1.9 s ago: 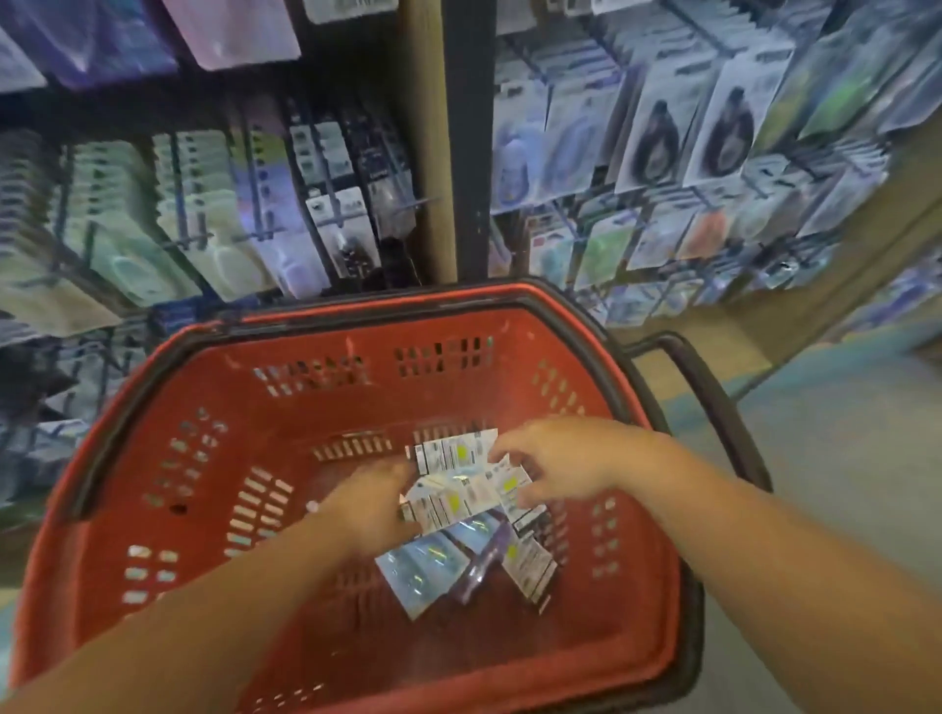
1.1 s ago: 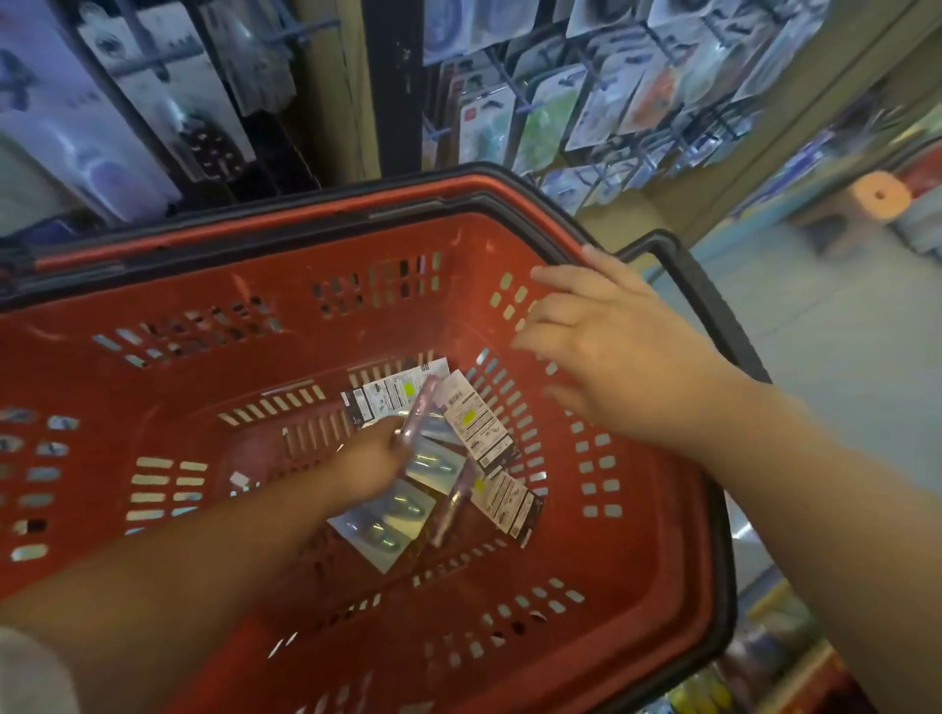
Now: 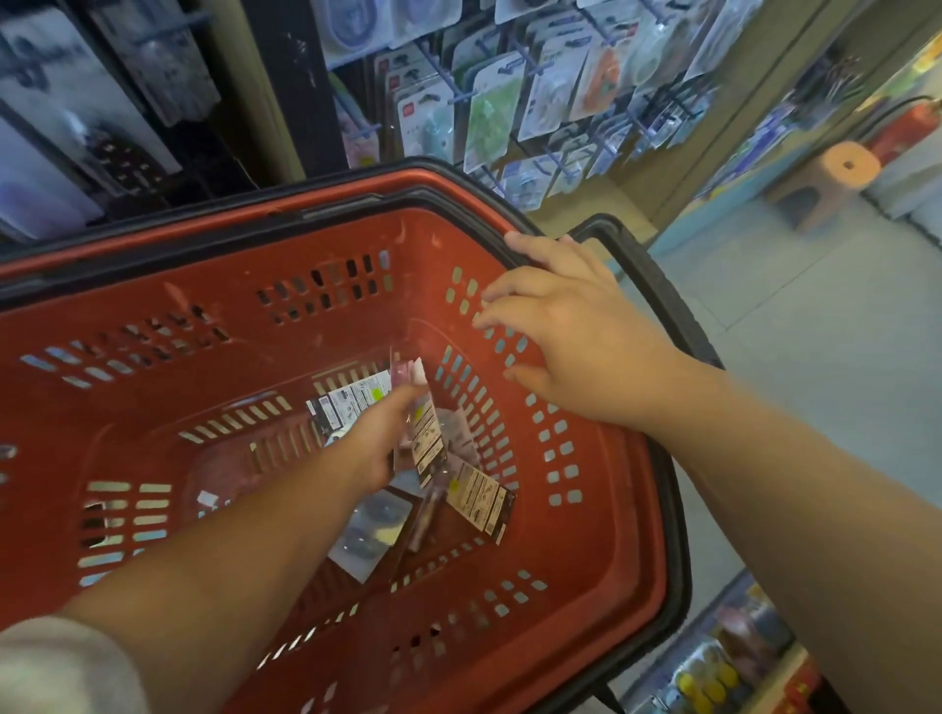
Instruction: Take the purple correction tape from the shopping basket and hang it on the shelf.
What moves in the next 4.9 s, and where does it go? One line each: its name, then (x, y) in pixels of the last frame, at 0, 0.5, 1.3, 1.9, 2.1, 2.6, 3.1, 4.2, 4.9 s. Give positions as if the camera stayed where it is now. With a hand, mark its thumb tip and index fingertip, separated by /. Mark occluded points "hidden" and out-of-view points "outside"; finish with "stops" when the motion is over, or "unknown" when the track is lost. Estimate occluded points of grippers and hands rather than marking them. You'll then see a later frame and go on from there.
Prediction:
purple correction tape pack: (405, 386) (345, 458) (180, 348) (174, 459) (172, 449) (171, 449) (218, 459) (151, 439) (209, 415)
pink-lilac correction tape pack: (425, 434) (284, 370) (114, 428) (34, 455) (28, 445) (63, 437) (182, 606) outside hidden
purple correction tape pack: (425, 515) (425, 515) (425, 515) (425, 515) (425, 515) (361, 501) (303, 490) (168, 348) (254, 423)
left hand: (429, 393)/(438, 406) (351, 458)/(415, 413) (84, 382)/(169, 343) (189, 438)/(172, 424) (184, 431)/(159, 419) (197, 438)/(158, 414) (261, 479)/(268, 416) (113, 371)/(107, 354) (290, 429)/(259, 408)
right hand: (505, 373)/(479, 326) (358, 397)/(358, 246) (237, 368)/(272, 310) (398, 480)/(377, 436) (446, 483)/(426, 469) (368, 455)/(368, 461) (281, 403)/(289, 409) (267, 385)/(272, 397) (401, 425)/(417, 423)

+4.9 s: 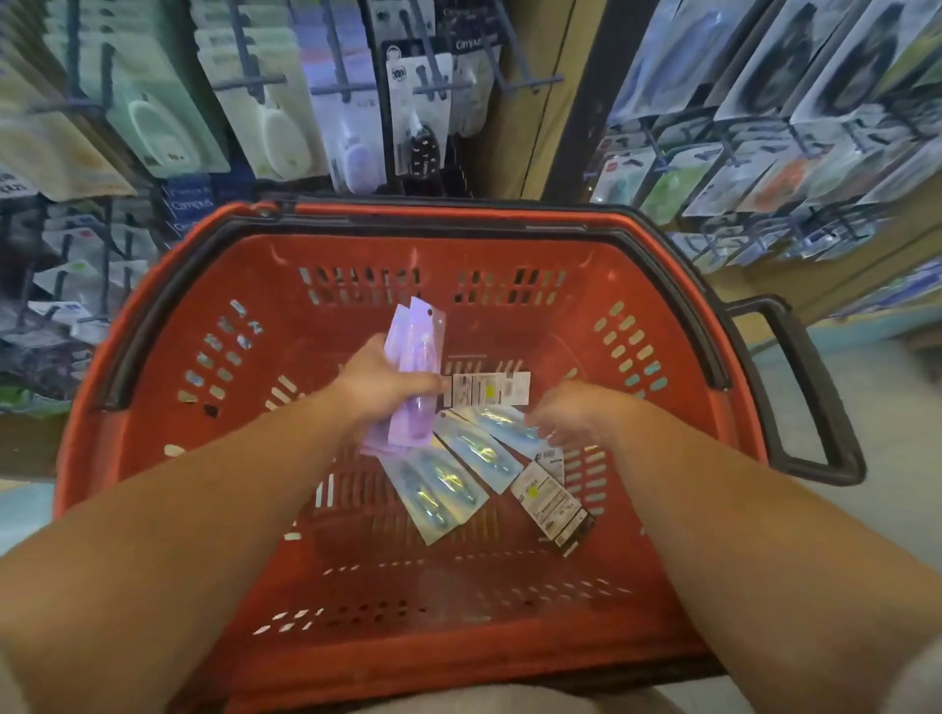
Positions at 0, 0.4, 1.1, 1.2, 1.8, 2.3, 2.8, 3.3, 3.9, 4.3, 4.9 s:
purple correction tape pack: (395, 353) (407, 381) (393, 367) (391, 362) (360, 364) (395, 315) (277, 12) hidden hidden hidden hidden
purple correction tape pack: (418, 372) (417, 405) (403, 396) (400, 397) (360, 405) (422, 352) (386, 79) hidden hidden hidden hidden
purple correction tape pack: (552, 506) (541, 512) (468, 482) (470, 485) (448, 447) (486, 332) outside hidden hidden hidden hidden
left hand: (449, 385)/(426, 362) (446, 418)/(411, 392) (436, 412)/(392, 372) (427, 413)/(388, 375) (394, 420)/(351, 377) (452, 368)/(453, 340) (456, 118)/(424, 33) unknown
right hand: (524, 418)/(532, 424) (538, 497)/(544, 486) (514, 475)/(505, 451) (523, 492)/(501, 446) (458, 473)/(473, 445) (495, 348)/(480, 339) (509, 59)/(464, 33) unknown

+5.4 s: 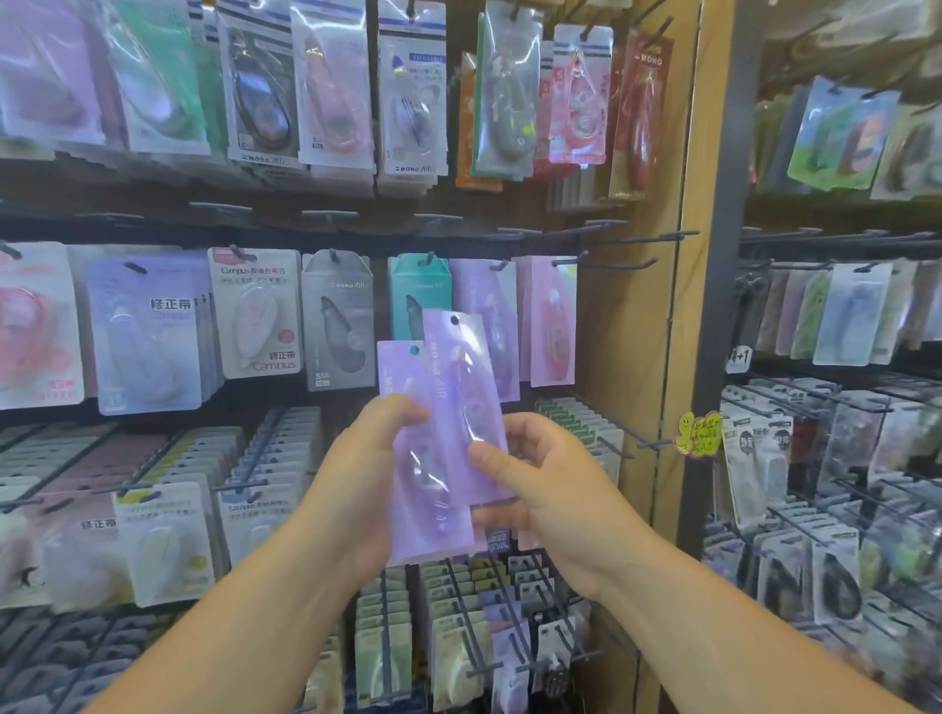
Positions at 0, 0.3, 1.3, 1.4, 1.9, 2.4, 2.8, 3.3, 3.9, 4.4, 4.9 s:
purple correction tape pack: (419, 456) (432, 449) (411, 442) (410, 443) (449, 435) (535, 444) (590, 436) (530, 352) (510, 339) (503, 338) (492, 336)
pink-lilac correction tape pack: hidden hidden (357, 382) (352, 380) (391, 390) (539, 398) (641, 403) (651, 340) (636, 333) (619, 320) (604, 323)
purple correction tape pack: (469, 406) (500, 382) (492, 329) (493, 329) (482, 307) (482, 307) (482, 307) hidden hidden hidden hidden
left hand: (452, 421)/(456, 406) (436, 428)/(444, 404) (442, 437)/(412, 392) (431, 435)/(409, 390) (464, 429)/(442, 391) (538, 430)/(544, 402) (585, 426)/(596, 421) (534, 327)/(531, 338) (506, 316)/(504, 343) (496, 328)/(493, 361) (488, 347)/(474, 381)
right hand: (470, 449)/(469, 437) (506, 414)/(501, 408) (493, 350)/(495, 352) (492, 353)/(499, 356) (474, 451)/(463, 451) (554, 459)/(524, 447) (619, 424)/(592, 424) (637, 358)/(627, 358) (627, 348)/(617, 348) (614, 332)/(604, 332) (601, 339)/(594, 341)

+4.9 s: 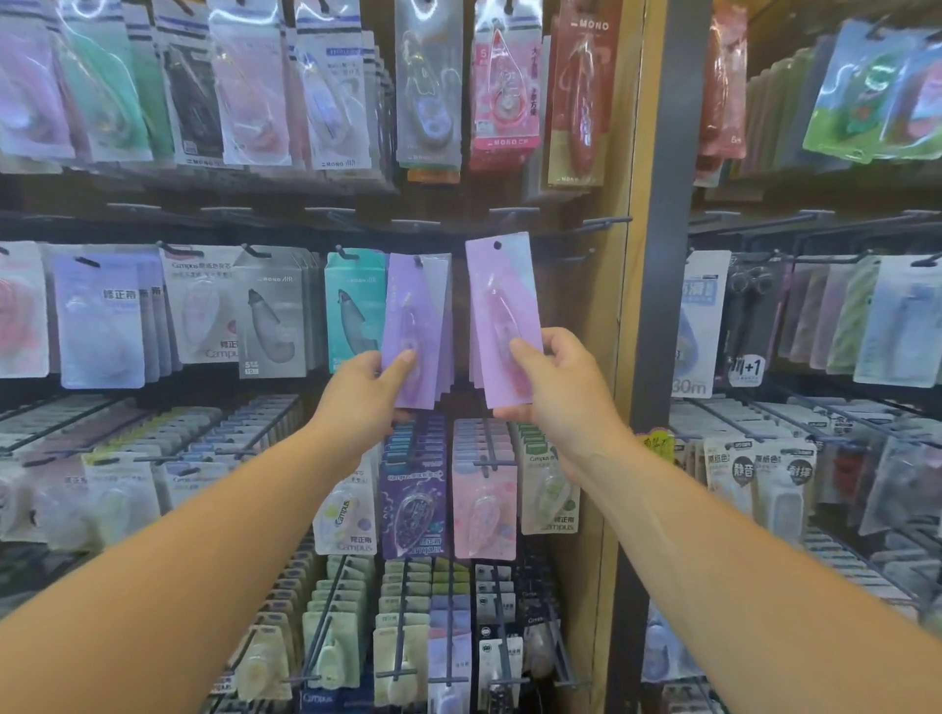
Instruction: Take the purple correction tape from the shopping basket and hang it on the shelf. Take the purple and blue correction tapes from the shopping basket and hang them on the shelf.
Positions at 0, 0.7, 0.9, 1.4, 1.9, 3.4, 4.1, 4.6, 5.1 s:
left hand: (408, 342)/(405, 377) (419, 344)/(416, 376) (417, 345)/(412, 376) (413, 346)/(408, 377) (426, 451)/(392, 382) outside outside outside outside
right hand: (517, 338)/(515, 340) (522, 338)/(519, 342) (516, 342)/(513, 350) (504, 339)/(510, 345) (570, 487)/(571, 465) outside outside outside outside

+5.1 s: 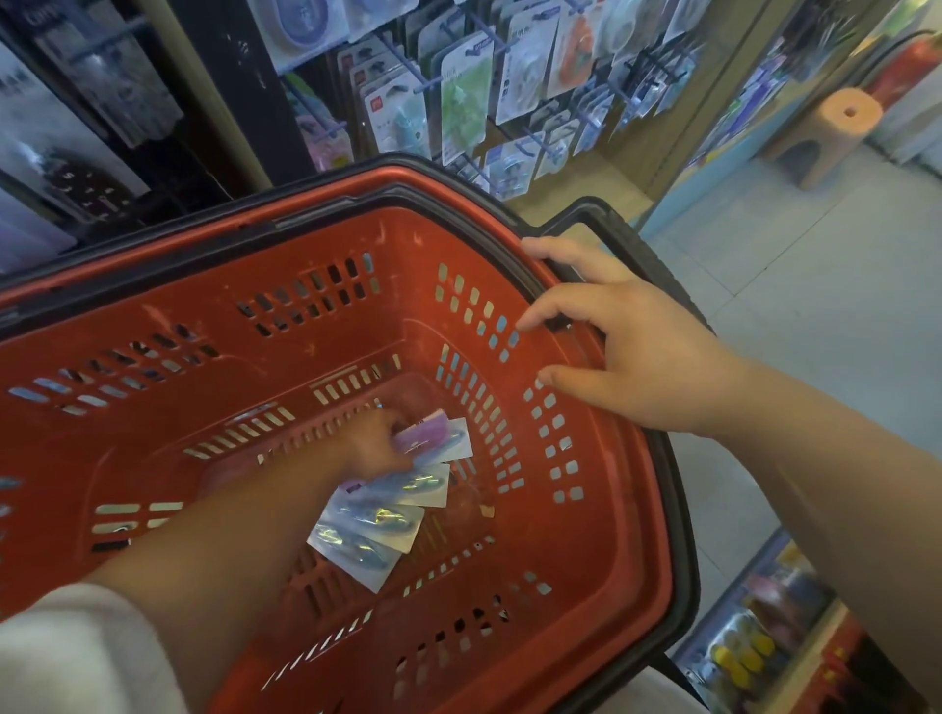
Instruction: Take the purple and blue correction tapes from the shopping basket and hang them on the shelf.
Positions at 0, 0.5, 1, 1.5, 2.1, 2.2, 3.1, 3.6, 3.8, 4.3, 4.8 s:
lilac correction tape pack: (418, 437) (435, 438) (446, 444) (320, 405) (53, 538) (67, 542) (97, 540) (96, 530) (95, 529) (36, 552) outside
blue correction tape pack: (411, 486) (411, 486) (411, 486) (411, 486) (411, 486) (235, 605) (236, 595) (255, 588) (256, 596) outside hidden
blue correction tape pack: (378, 518) (378, 518) (378, 518) (378, 518) (378, 518) (378, 518) hidden hidden hidden (263, 478) (59, 361)
blue correction tape pack: (447, 445) (451, 440) (472, 452) hidden hidden hidden hidden hidden hidden hidden hidden
left hand: (404, 465)/(399, 451) (436, 466)/(410, 431) (450, 443)/(414, 440) (330, 415)/(284, 427) (124, 541)/(35, 562) (132, 552)/(28, 577) (164, 553)/(70, 573) (161, 543)/(67, 566) (167, 541)/(70, 563) (125, 505)/(65, 526) outside
right hand: (533, 377)/(514, 336) (535, 376)/(517, 333) (539, 371)/(522, 332) (469, 366)/(473, 313) (376, 494)/(400, 469) (389, 498)/(410, 474) (356, 566)/(363, 503) (353, 572)/(367, 512) (355, 577)/(361, 535) (224, 480)/(227, 449) outside

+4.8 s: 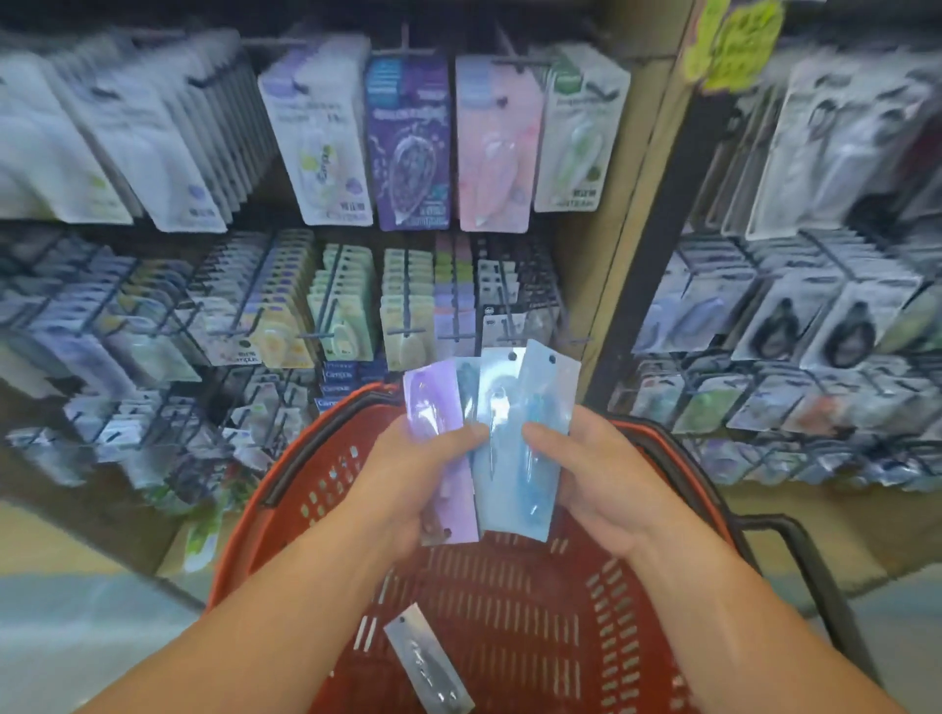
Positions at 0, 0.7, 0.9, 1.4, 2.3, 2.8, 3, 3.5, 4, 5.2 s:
lilac correction tape pack: (440, 449) (450, 321) (420, 219) outside outside outside outside outside outside outside
blue correction tape pack: (539, 439) (630, 303) (672, 172) outside outside outside outside hidden hidden hidden
blue correction tape pack: (499, 439) (524, 302) (512, 195) outside outside outside outside outside outside outside
blue correction tape pack: (468, 390) (464, 229) (434, 103) outside outside outside outside outside outside outside
left hand: (501, 423)/(487, 416) (507, 311)/(482, 283) (479, 205)/(441, 175) outside outside outside outside outside outside outside
right hand: (517, 432)/(505, 406) (616, 296)/(576, 274) (660, 162)/(610, 155) outside outside outside outside outside outside outside

